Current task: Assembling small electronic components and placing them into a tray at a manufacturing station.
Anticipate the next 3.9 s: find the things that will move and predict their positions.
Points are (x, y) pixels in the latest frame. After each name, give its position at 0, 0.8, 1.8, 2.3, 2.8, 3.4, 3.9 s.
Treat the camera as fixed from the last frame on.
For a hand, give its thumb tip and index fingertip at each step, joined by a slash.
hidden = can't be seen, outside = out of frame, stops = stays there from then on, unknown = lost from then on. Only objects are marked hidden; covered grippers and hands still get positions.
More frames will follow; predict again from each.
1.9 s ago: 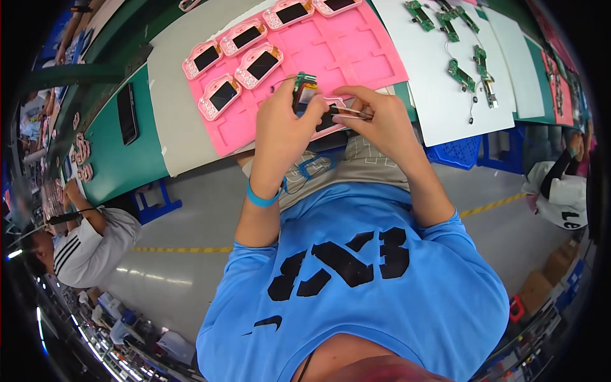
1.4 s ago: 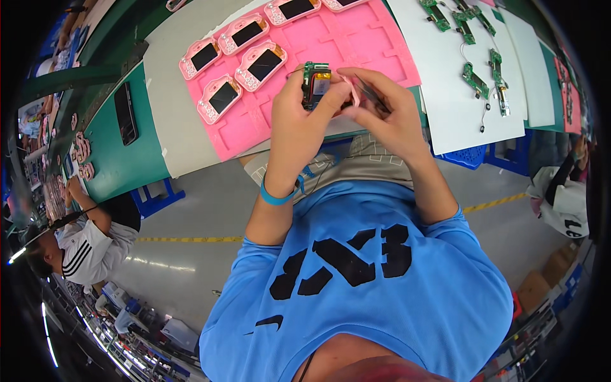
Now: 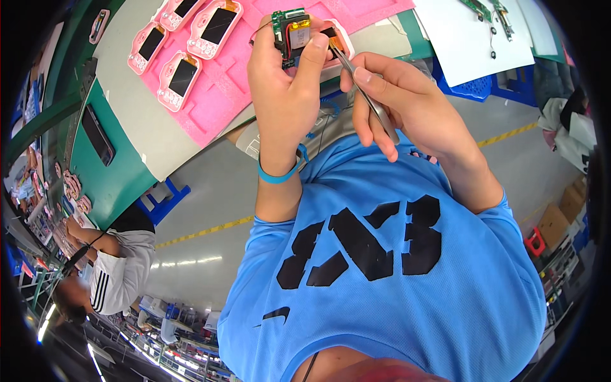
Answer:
metal tweezers: (367, 95) (350, 61) (356, 62) (359, 64) (423, 26) (344, 20) (347, 11)
pink casing with screen: (330, 44) (326, 28) (340, 20) (348, 24) outside (334, 23) (325, 14)
green circuit board with battery: (292, 34) (307, 45) (324, 38) (329, 41) (389, 2) (327, 33) (319, 19)
left hand: (325, 38)/(310, 19) (324, 67)/(317, 49) (335, 63)/(332, 45) (338, 67)/(337, 54) outside/(345, 14) (342, 49)/(309, 0) (342, 44)/(303, 2)
right hand: (360, 68)/(345, 92) (358, 72)/(351, 86) (368, 74)/(355, 66) (368, 78)/(358, 69) (415, 39)/(406, 14) (357, 27)/(334, 9) (353, 22)/(330, 1)

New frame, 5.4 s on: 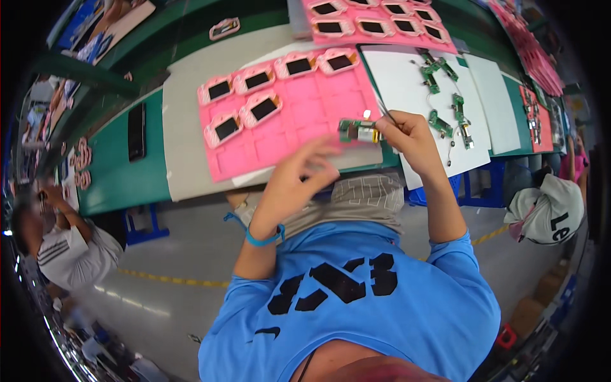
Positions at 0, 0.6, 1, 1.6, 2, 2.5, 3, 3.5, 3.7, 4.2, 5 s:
metal tweezers: (387, 113) (334, 169) (334, 182) (323, 202) (300, 132) (274, 109) (309, 138) (349, 145) (342, 148) (332, 163) (324, 155)
pink casing with screen: (262, 109) (262, 109) (262, 109) (262, 109) (262, 109) (257, 106) (298, 133) (313, 132) (313, 134) (312, 137) (309, 137)
green circuit board with battery: (360, 132) (316, 197) (322, 211) (319, 228) (292, 224) (276, 203) (268, 199) (304, 130) (306, 126) (295, 130) (295, 149)
left hand: (334, 181)/(341, 156) (321, 209)/(312, 190) (302, 207)/(302, 201) (310, 233)/(316, 231) (299, 218)/(305, 221) (288, 199)/(293, 202) (281, 195)/(284, 197) (321, 137)/(308, 132) (314, 132)/(304, 124) (311, 135)/(303, 123) (301, 151)/(305, 143)
right hand: (380, 124)/(383, 138) (327, 180)/(334, 191) (329, 193)/(337, 202) (322, 214)/(333, 224) (298, 146)/(295, 135) (282, 115)/(276, 105) (312, 138)/(311, 132) (355, 152)/(345, 157) (349, 151)/(339, 162) (327, 149)/(325, 168) (328, 163)/(326, 167)

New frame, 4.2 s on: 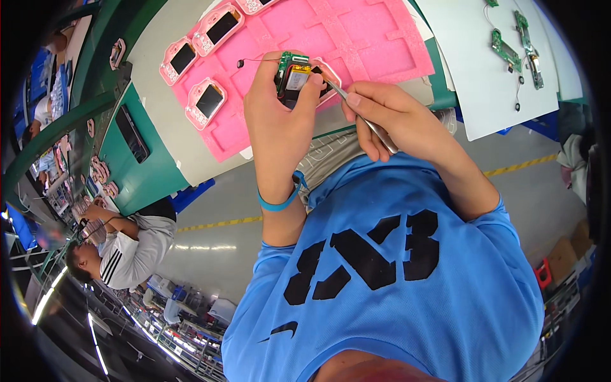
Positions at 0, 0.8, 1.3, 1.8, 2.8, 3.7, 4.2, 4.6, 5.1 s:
metal tweezers: (361, 115) (347, 102) (351, 109) (389, 82) (344, 67) (416, 63) (475, 50) (410, 50) (332, 144)
pink casing with screen: (323, 80) (318, 82) (322, 88) (340, 77) (333, 66) outside outside stops
green circuit board with battery: (295, 76) (304, 103) (306, 104) (334, 89) (326, 71) outside outside stops
green circuit board with battery: (506, 51) (506, 51) (506, 51) (506, 51) (506, 51) (506, 51) (458, 78) (353, 121) (316, 174)
left hand: (322, 78)/(305, 62) (311, 107)/(315, 90) (317, 106)/(324, 95) (326, 73)/(341, 76) (335, 92)/(303, 52) outside (362, 157)/(374, 116) (355, 137)/(354, 113) (337, 163)/(339, 156)
right hand: (349, 95)/(351, 122) (355, 114)/(353, 119) (361, 119)/(359, 120) (402, 100)/(388, 90) (346, 78)/(337, 58) (417, 72)/(414, 55) (466, 62)/(465, 73) (388, 102)/(405, 106) (324, 149)/(331, 142)

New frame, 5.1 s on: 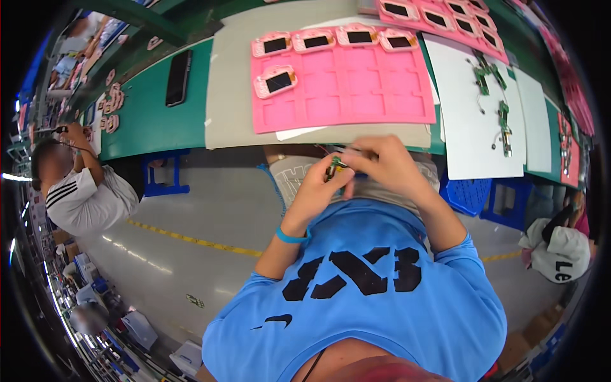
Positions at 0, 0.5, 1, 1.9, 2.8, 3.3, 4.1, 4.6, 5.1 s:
metal tweezers: (355, 151) (338, 97) (387, 122) (382, 124) (382, 143) (373, 129) (372, 129) (373, 135) (409, 128)
pink casing with screen: (276, 82) (314, 91) (369, 108) (366, 110) (369, 108) (370, 107) (370, 107) (372, 107) (398, 96)
green circuit board with battery: (335, 169) (297, 179) (353, 105) (351, 102) (352, 101) (353, 101) (358, 111) (358, 108) (390, 101)
left hand: (348, 173)/(350, 170) (298, 158)/(306, 165) (359, 115)/(351, 117) (363, 114)/(356, 105) (361, 113)/(354, 100) (359, 116)/(353, 101) (357, 130)/(361, 117) (359, 125)/(364, 119) (383, 76)/(383, 103)
right hand: (349, 152)/(354, 151) (342, 104)/(335, 87) (376, 129)/(377, 107) (388, 131)/(376, 113) (382, 130)/(372, 145) (377, 132)/(370, 145) (377, 136)/(370, 135) (376, 140)/(369, 136) (399, 130)/(395, 106)

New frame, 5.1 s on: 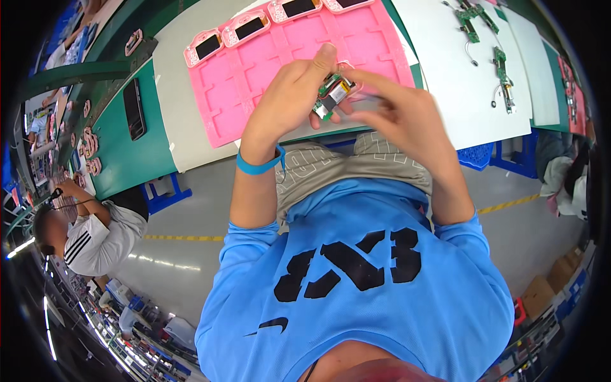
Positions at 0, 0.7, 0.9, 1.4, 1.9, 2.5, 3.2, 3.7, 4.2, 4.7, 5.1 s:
metal tweezers: (380, 103) (347, 80) (348, 80) (402, 74) (376, 85) (470, 35) (381, 140) (355, 167) (409, 118) (408, 95) (376, 109)
pink casing with screen: (344, 84) (321, 91) (318, 91) (323, 80) outside outside stops
pink casing with screen: (348, 2) (348, 2) (348, 2) (348, 2) (348, 2) outside (349, 64) (349, 64) (349, 64) (357, 60) (354, 67)
green circuit board with battery: (332, 95) (315, 94) (312, 94) (322, 82) outside outside stops
green circuit board with battery: (468, 26) (468, 26) (468, 26) (468, 26) (468, 26) (493, 51) (350, 155) (344, 175) (347, 170) (353, 55) (343, 56)
left hand: (331, 50)/(345, 77) (336, 95)/(319, 58) (339, 98)/(321, 60) (331, 101)/(305, 63) outside (333, 16)/(333, 5) (352, 160)/(353, 145) (341, 181)/(345, 174) (362, 177)/(360, 174) (366, 69)/(355, 57) (360, 68)/(349, 50)
right hand: (368, 109)/(357, 80) (348, 91)/(340, 69) (346, 90)/(342, 71) (375, 80)/(375, 54) (374, 93)/(376, 81) (470, 41)/(472, 41) (370, 150)/(369, 152) (354, 183)/(352, 172) (395, 123)/(389, 109) (405, 93)/(388, 90) (376, 96)/(366, 111)

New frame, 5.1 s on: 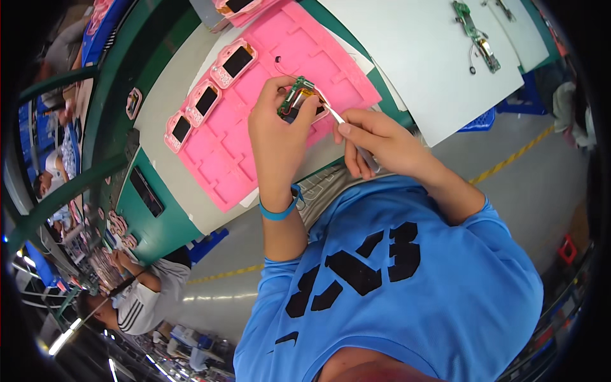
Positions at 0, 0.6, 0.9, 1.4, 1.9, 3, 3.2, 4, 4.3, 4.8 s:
metal tweezers: (349, 136) (349, 138) (337, 125) (338, 126) (339, 126) (341, 125) (341, 126) (349, 122) (359, 110) (342, 89)
pink casing with screen: (313, 101) (313, 104) (315, 105) (315, 106) (316, 108) (318, 109) (318, 110) (327, 106) (344, 104) (322, 100)
green circuit board with battery: (296, 98) (290, 101) (293, 102) (300, 124) (299, 125) (306, 127) (306, 129) (312, 118) (333, 122) (320, 105)
left hand: (318, 101)/(302, 86) (310, 101)/(292, 84) (311, 101)/(292, 85) (306, 123)/(304, 109) (312, 125)/(308, 109) (316, 127)/(311, 113) (315, 127)/(312, 114) (322, 109)/(323, 103) (322, 79)/(335, 79) (314, 113)/(292, 74)
right hand: (345, 123)/(340, 141) (339, 123)/(342, 144) (336, 124)/(342, 144) (341, 134)/(346, 148) (343, 138)/(345, 145) (349, 139)/(347, 146) (350, 138)/(348, 146) (363, 136)/(361, 142) (363, 120)/(349, 103) (349, 107)/(333, 81)

